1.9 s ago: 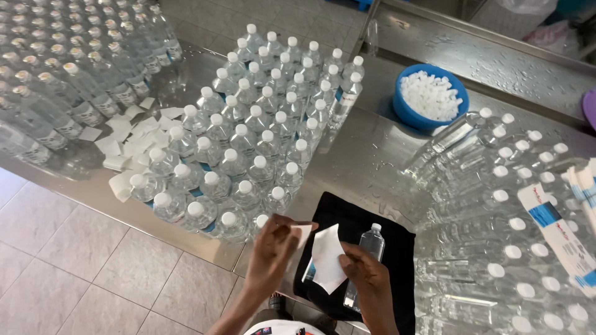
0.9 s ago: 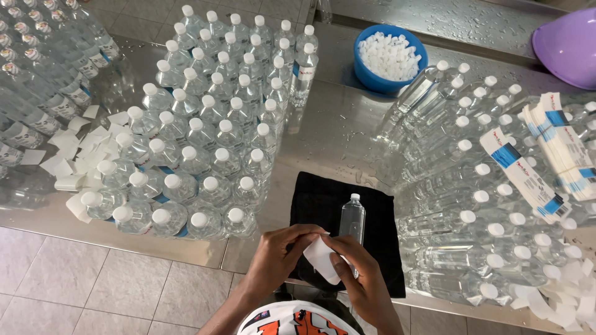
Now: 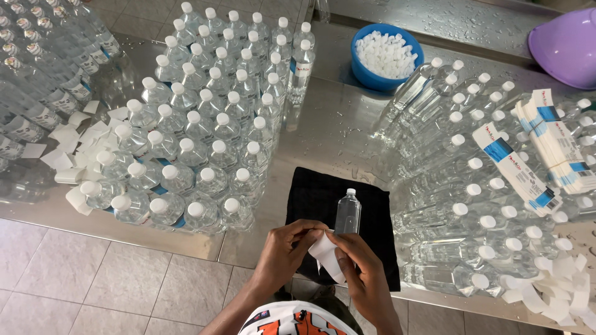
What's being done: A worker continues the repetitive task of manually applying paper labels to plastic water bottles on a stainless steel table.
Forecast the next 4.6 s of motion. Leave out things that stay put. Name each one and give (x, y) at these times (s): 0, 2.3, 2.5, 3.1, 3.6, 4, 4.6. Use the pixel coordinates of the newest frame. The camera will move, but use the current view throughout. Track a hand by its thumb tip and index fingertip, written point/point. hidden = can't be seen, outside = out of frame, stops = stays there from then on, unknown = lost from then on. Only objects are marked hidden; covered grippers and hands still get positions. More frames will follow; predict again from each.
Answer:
blue and white bottle label: (326, 256) (367, 205) (373, 206) (374, 219) (356, 232) (353, 217) (350, 213)
left hand: (320, 237)/(329, 234) (101, 77)/(126, 78) (277, 192)/(286, 189) (349, 226)/(339, 208) (344, 253)/(338, 233) (337, 213)/(328, 210) (335, 206)/(327, 215)
right hand: (338, 259)/(325, 237) (381, 213)/(382, 210) (385, 215)/(388, 211) (371, 250)/(360, 241) (363, 241)/(361, 237) (372, 219)/(370, 223) (369, 213)/(368, 219)

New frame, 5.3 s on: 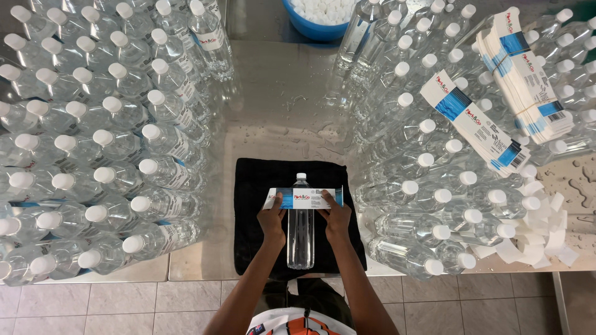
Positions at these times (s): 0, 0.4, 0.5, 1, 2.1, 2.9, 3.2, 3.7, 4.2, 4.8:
clear water bottle with white cap: (301, 224) (301, 224) (301, 224) (301, 213) (300, 210) (301, 213) stops
blue and white bottle label: (304, 198) (304, 198) (304, 200) (304, 198) (297, 218) (283, 221) (283, 223) (283, 223) (290, 228) (299, 227)
left hand: (283, 198)/(276, 200) (284, 196)/(278, 197) (287, 196)/(281, 198) (286, 194)/(285, 195) (296, 228)/(278, 196) (306, 239)/(290, 193) (308, 242)/(281, 192) (307, 237)/(278, 202) (299, 256)/(284, 229) (284, 230)/(294, 203)
right hand: (324, 196)/(325, 200) (322, 195)/(324, 201) (320, 195)/(322, 201) (319, 190)/(319, 198) (326, 214)/(339, 206) (331, 215)/(307, 198) (342, 202)/(304, 193) (335, 196)/(293, 192) (300, 235)/(305, 203) (291, 237)/(297, 207)

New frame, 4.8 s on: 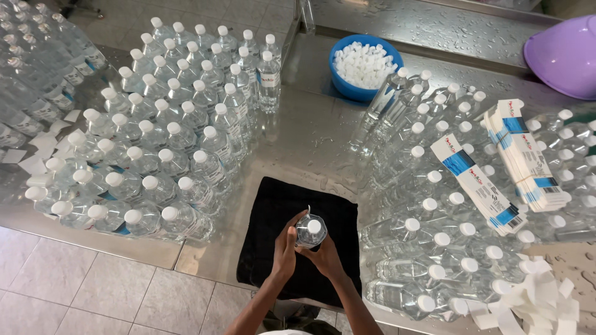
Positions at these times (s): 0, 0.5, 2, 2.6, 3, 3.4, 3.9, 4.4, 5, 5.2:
clear water bottle with white cap: (310, 231) (311, 232) (263, 99) stops
blue and white bottle label: (306, 240) (306, 241) (262, 96) stops
clear water bottle with white cap: (386, 232) (386, 232) (386, 232) (386, 232) (386, 232) (387, 229) (371, 225) (301, 234) (309, 245) (309, 245)
blue and white bottle label: hidden hidden hidden (478, 178) (478, 178) (476, 173) (470, 174) (420, 213) (331, 240) (316, 243)
left hand: (294, 236)/(307, 218) (299, 220)/(318, 222) (242, 240)/(252, 231) (324, 274)/(337, 243) (366, 242)/(362, 205) (396, 248)/(390, 212) (379, 240)/(365, 210) (309, 230)/(291, 219) (293, 205)/(300, 195) (290, 219)/(297, 201)
right hand: (296, 253)/(308, 228) (296, 254)/(307, 233) (243, 117)/(278, 100) (352, 240)/(329, 218) (415, 264)/(416, 245) (467, 199)/(478, 187) (479, 193)/(478, 191) (435, 239)/(432, 222) (350, 258)/(348, 245) (344, 253)/(342, 239)

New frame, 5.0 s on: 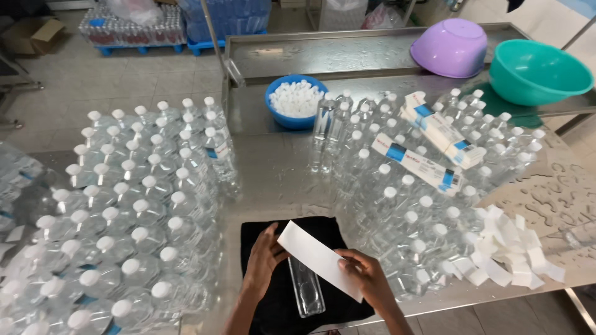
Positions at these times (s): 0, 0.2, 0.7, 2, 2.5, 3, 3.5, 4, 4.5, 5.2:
blue and white bottle label: (319, 260) (306, 266) (278, 267) (289, 280) (312, 273) (329, 270) (337, 269) (334, 277) (320, 280) (293, 296)
long white backing paper strip: hidden hidden hidden hidden hidden hidden hidden hidden (338, 268) (326, 265)
left hand: (274, 242)/(278, 231) (277, 254)/(277, 236) (276, 271)/(278, 263) (303, 279)/(305, 277) (326, 274)/(326, 273) (348, 277)/(349, 275) (356, 278)/(354, 276) (307, 299)/(308, 297) (290, 289)/(287, 301) (258, 317)/(257, 318)
right hand: (342, 270)/(337, 260) (335, 266)/(329, 254) (283, 283)/(290, 258) (311, 288)/(307, 272) (336, 276)/(327, 267) (360, 274)/(351, 270) (367, 272)/(359, 274) (365, 247)/(359, 250) (371, 293)/(331, 268) (344, 262)/(323, 260)

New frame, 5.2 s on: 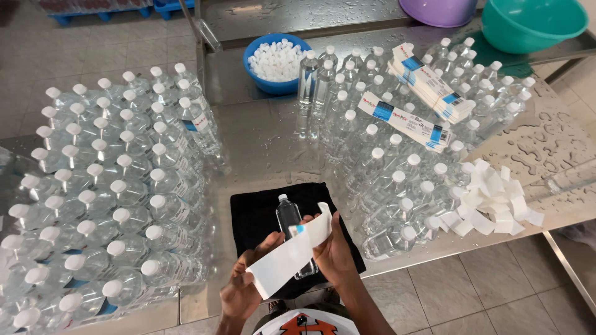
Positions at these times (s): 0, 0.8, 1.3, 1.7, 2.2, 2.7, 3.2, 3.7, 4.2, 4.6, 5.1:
blue and white bottle label: (287, 258) (317, 273) (316, 240) (342, 226) (335, 237) (307, 251) (278, 257) (283, 245) (295, 216) (291, 209) (268, 218)
long white backing paper strip: (319, 226) (412, 213) (514, 178) hidden hidden hidden hidden hidden hidden hidden hidden
small white backing paper piece: hidden hidden hidden hidden hidden hidden (267, 251) (119, 240) hidden hidden hidden
left hand: (253, 280)/(252, 282) (273, 303)/(269, 300) (298, 252)/(294, 253) (343, 231)/(342, 221) (329, 235)/(318, 213) (301, 252)/(304, 244) (260, 254)/(265, 252) (110, 264)/(103, 258) outside (287, 246)/(283, 232) (266, 236)/(268, 232)
right hand: (337, 222)/(315, 221) (396, 215)/(392, 204) (492, 188)/(499, 186) (480, 191)/(476, 196) (344, 239)/(344, 241) (310, 251)/(306, 250) (285, 260)/(284, 259) (298, 236)/(297, 229) (313, 203)/(309, 198) (315, 211)/(306, 214) (262, 259)/(261, 229)

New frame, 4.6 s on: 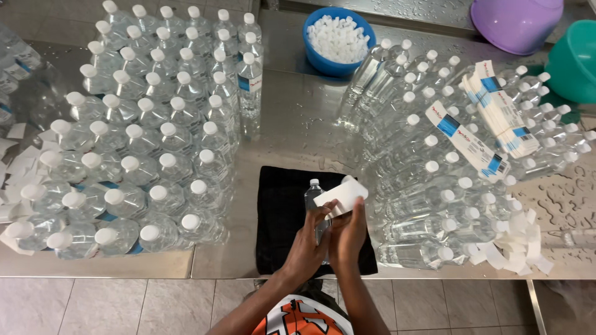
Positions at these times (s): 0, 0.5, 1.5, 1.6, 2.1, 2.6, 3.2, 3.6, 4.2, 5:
clear water bottle with white cap: (317, 216) (317, 216) (317, 216) (317, 216) (317, 216) (317, 216) (317, 216) (319, 225) (320, 224) (332, 208)
blue and white bottle label: (340, 198) (315, 201) (317, 207) (318, 204) (317, 201) (318, 201) (317, 201) (317, 204) (318, 203) (333, 202)
left hand: (331, 234)/(331, 219) (306, 218)/(308, 214) (294, 204)/(299, 211) (296, 199)/(303, 211) (297, 194)/(300, 206) (298, 194)/(300, 207) (299, 193)/(299, 206) (305, 199)/(302, 204) (309, 197)/(296, 207) (328, 203)/(302, 191)
right hand: (361, 207)/(349, 206) (305, 241)/(308, 211) (340, 206)/(337, 206) (340, 204)/(337, 205) (340, 203)/(337, 205) (340, 202)/(336, 205) (337, 201)/(335, 205) (335, 202)/(334, 206) (328, 202)/(335, 204) (344, 199)/(348, 206)

